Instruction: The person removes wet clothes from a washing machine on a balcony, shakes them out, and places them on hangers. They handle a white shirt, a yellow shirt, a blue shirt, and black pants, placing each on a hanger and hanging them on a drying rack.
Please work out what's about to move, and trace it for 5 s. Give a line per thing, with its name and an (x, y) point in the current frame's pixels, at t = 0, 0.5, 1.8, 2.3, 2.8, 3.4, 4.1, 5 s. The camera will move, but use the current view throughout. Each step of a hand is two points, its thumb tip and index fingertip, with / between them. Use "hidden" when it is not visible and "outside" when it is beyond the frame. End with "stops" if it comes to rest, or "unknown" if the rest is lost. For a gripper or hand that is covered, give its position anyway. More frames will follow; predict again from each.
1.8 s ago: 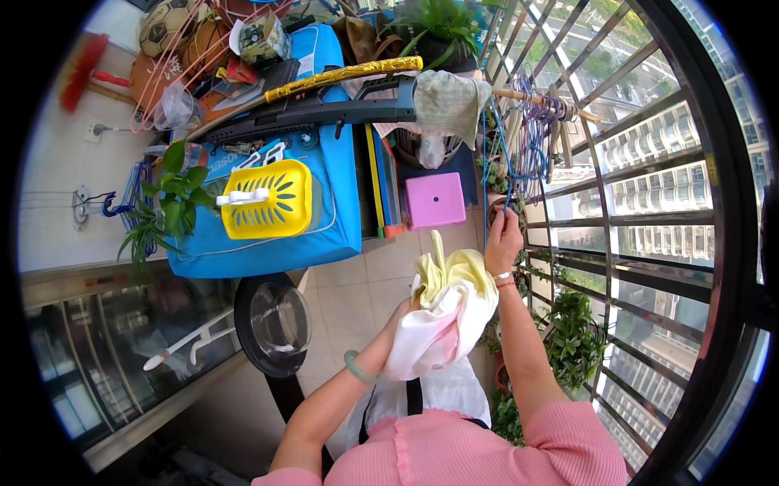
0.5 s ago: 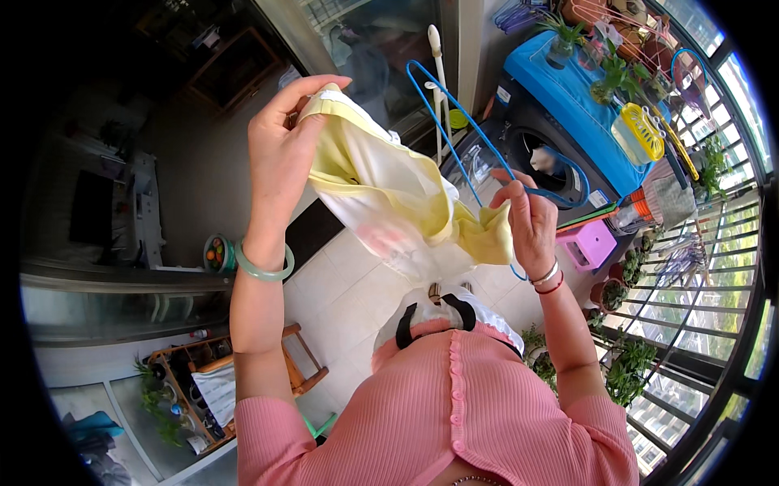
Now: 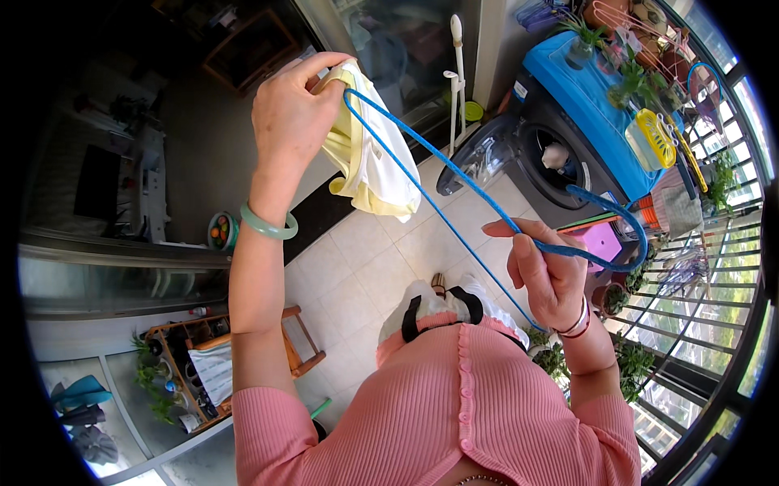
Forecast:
white shirt with yellow sleeves: (369, 152) (431, 183) (459, 168) (459, 174) (347, 165) (208, 140) (210, 93) (191, 72)
bright blue wire hanger: (493, 219) (462, 142) (456, 94) (443, 54) (369, 19) (209, 109) (200, 74) (193, 60)
left hand: (331, 81)/(346, 58) (396, 117)/(439, 84) (410, 80)/(414, 64) (373, 97)/(372, 74) (225, 116)/(227, 103) (162, 117)/(166, 117) (160, 99)/(164, 102) (170, 66)/(173, 68)
right hand: (513, 242)/(496, 237) (434, 145)/(447, 165) (534, 157)/(547, 150) (520, 89)/(533, 78) (449, 48)/(449, 28) (294, 37)/(302, 14) (231, 20)/(231, 14) (214, 29)/(217, 28)

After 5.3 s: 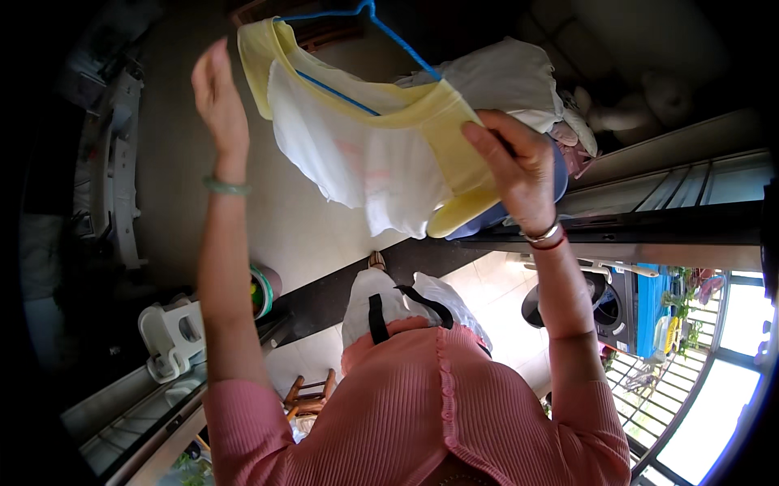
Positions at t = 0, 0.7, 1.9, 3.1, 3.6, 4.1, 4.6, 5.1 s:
white shirt with yellow sleeves: (365, 152) (390, 67) (497, 88) (490, 111) (490, 111) (490, 111) hidden hidden
bright blue wire hanger: (371, 30) outside (577, 94) hidden hidden hidden hidden hidden
left hand: (231, 58)/(240, 51) (331, 97)/(346, 88) (421, 130)/(433, 131) (507, 219)/(521, 232) (539, 330)/(541, 336) (569, 361)/(568, 363) (590, 302)/(587, 305) (592, 268)/(587, 268)
right hand: (469, 132)/(466, 126) (452, 43)/(450, 43) (573, 117)/(567, 117) (542, 291)/(534, 260) (538, 376)/(542, 358) (562, 394)/(564, 384) (566, 368)/(568, 359) (563, 355)/(565, 348)

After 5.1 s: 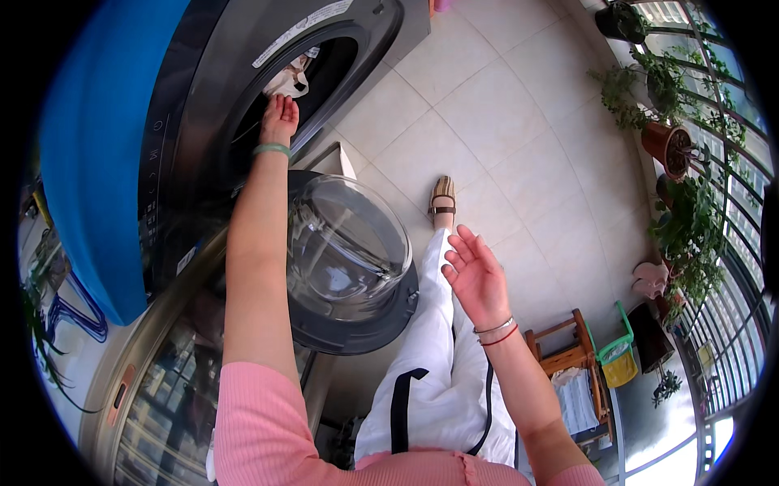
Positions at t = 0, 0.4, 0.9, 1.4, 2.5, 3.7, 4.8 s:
pale pink bra: (290, 79) (343, 136) (530, 318) (577, 439) outside (557, 410) (567, 376)
left hand: (267, 93)/(277, 94) (356, 204)/(350, 200) (494, 385)/(493, 377) (561, 438)/(567, 431) outside (559, 427)/(554, 414) (578, 348)/(580, 343)
right hand: (483, 240)/(461, 230) (470, 205)/(462, 184) (551, 331)/(555, 288) (583, 472)/(603, 452) outside (565, 432)/(567, 429) (587, 351)/(585, 342)

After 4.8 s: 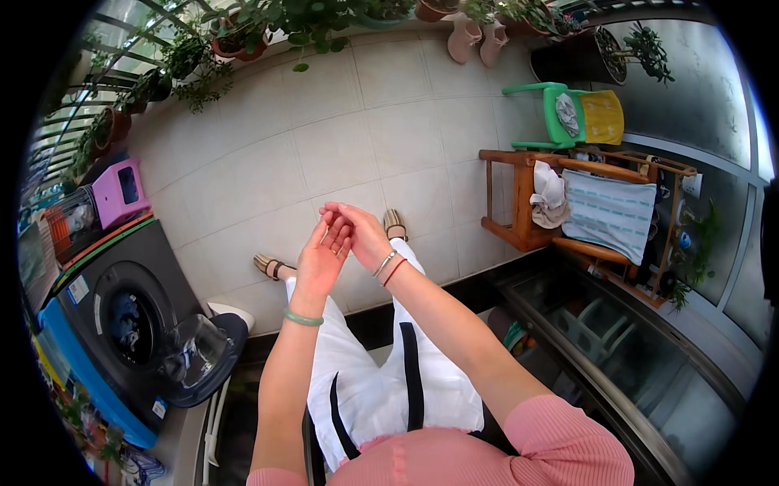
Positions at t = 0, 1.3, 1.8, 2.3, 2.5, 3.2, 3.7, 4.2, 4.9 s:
light blue shirt with navy trim: (125, 318) (125, 318) (126, 311) (110, 342) (110, 349) hidden hidden hidden hidden
left hand: (326, 224)/(336, 213) (136, 306)/(141, 305) (131, 309)/(132, 308) (129, 372)/(130, 363) (149, 349)/(138, 338) (133, 413)/(96, 397) (151, 432)/(116, 383) outside/(141, 419) unknown
right hand: (349, 206)/(333, 206) (163, 286)/(165, 292) (165, 283)/(169, 285) (133, 322)/(134, 321) (108, 323)/(118, 327) unknown

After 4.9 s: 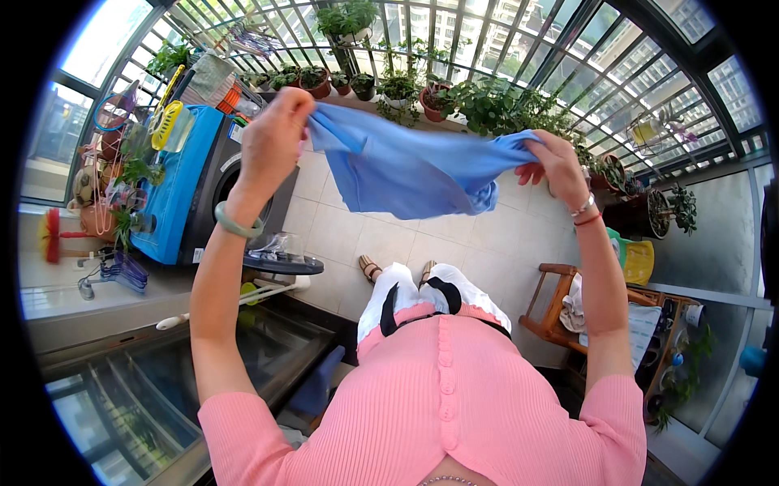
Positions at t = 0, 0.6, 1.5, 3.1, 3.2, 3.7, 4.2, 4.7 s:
light blue shirt with navy trim: (414, 168) (425, 136) (374, 199) (426, 237) (434, 235) (460, 193) (396, 145) (316, 121)
left hand: (304, 107)/(300, 106) (390, 12)/outside (367, 141)/(382, 148) (511, 288)/(520, 269) (522, 304)/(532, 282) (417, 212)/(424, 203) (285, 152)/(331, 144) (315, 123)/(337, 120)
right hand: (543, 126)/(531, 131) (421, 145)/(426, 109) (403, 227)/(396, 191) (409, 191)/(394, 187) (410, 187)/(394, 182) (437, 138)/(420, 133) (409, 129)/(401, 126) (340, 123)/(337, 112)

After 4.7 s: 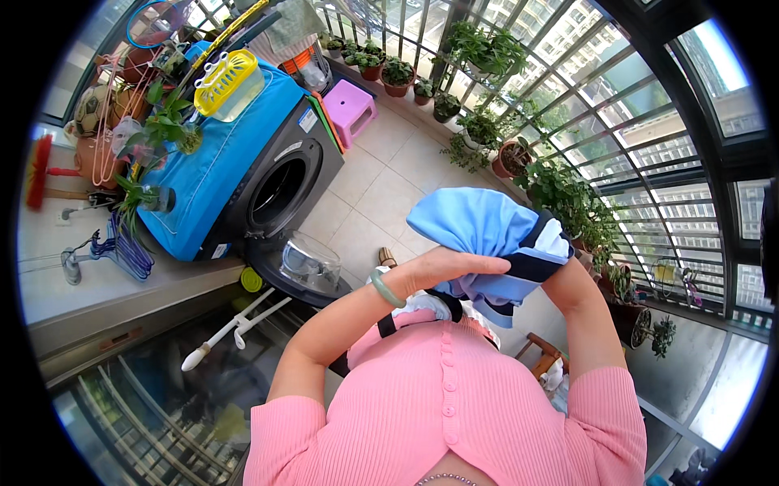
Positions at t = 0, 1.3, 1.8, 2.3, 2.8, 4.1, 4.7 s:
light blue shirt with navy trim: (487, 243) (390, 70) (378, 68) (384, 85) (350, 109) (388, 213) (397, 202)
pale blue wire hanger: hidden hidden hidden (346, 24) (365, 19) (396, 78) (391, 172)
left hand: (504, 272)/(510, 258) (413, 70)/(404, 81) (402, 59)/(394, 75) (418, 88)/(406, 98) (379, 123)/(378, 121) (409, 243)/(405, 236) (430, 231)/(423, 232)
right hand: (495, 239)/(491, 215) (360, 12)/(358, 14) (347, 15)/(353, 17) (344, 12)/(348, 15) (355, 8)/(355, 10) (417, 109)/(410, 116) (418, 170)/(416, 177)

